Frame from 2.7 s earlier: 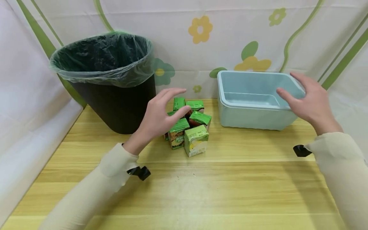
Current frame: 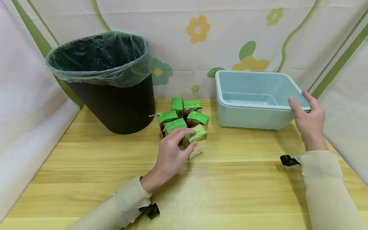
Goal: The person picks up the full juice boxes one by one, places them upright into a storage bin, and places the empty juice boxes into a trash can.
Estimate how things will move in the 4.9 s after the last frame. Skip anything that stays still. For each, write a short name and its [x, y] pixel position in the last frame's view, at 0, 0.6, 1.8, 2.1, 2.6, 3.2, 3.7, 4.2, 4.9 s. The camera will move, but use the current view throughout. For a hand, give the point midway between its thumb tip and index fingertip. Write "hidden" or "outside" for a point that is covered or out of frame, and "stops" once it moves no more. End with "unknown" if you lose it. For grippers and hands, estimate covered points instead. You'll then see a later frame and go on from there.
light green and yellow juice box: [197, 141] [201, 128] [208, 97] [216, 88] [226, 77] [235, 78] [242, 82] [242, 87] [246, 97]
left hand: [196, 138] [198, 122] [202, 86] [208, 76] [220, 65] [232, 68] [241, 71] [245, 78] [245, 93]

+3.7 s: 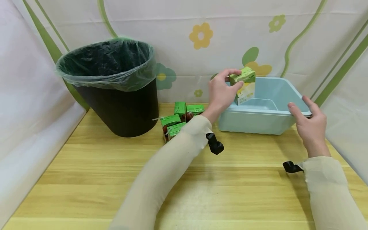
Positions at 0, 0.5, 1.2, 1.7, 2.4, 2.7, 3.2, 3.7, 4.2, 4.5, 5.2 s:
light green and yellow juice box: [244, 86] [245, 91] [248, 102] [249, 105] [236, 105] stops
left hand: [244, 76] [247, 82] [248, 97] [251, 100] [244, 82] [232, 80] [212, 103] [201, 114] [200, 120] [201, 121] [203, 124]

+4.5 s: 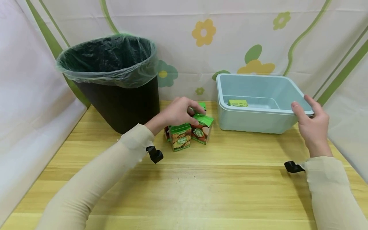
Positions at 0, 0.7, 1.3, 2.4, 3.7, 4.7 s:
red juice box with green top: [202, 129] [202, 130] [204, 126] [211, 88] [236, 77] [240, 88]
left hand: [202, 120] [205, 122] [209, 117] [209, 72] [232, 67] [244, 81]

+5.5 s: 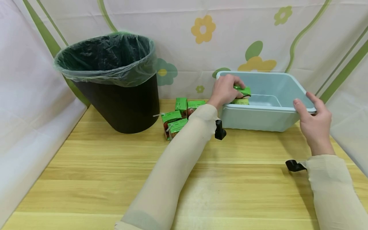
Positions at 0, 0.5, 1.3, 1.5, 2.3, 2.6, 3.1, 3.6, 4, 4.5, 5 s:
red juice box with green top: [241, 93] [237, 94] [231, 95] stops
red juice box with green top: [195, 106] [195, 106] [195, 106] [195, 106] [195, 106] [195, 106] [195, 106] [195, 106] [196, 115] [200, 112] [198, 92]
left hand: [246, 91] [242, 91] [237, 75] [233, 75] [201, 90] [197, 96] [198, 103] [199, 106] [198, 107] [201, 103] [199, 78]

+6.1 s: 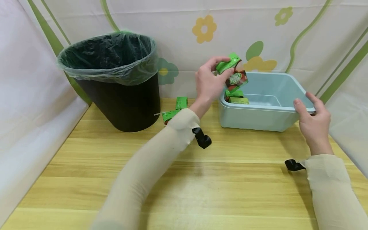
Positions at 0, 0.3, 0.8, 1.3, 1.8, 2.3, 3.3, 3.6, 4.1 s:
red juice box with green top: [233, 73] [248, 77] [257, 85] [259, 91] [259, 97] [255, 98] stops
left hand: [233, 62] [247, 65] [259, 75] [264, 82] [264, 93] [257, 95] [261, 79] [253, 66] [209, 48]

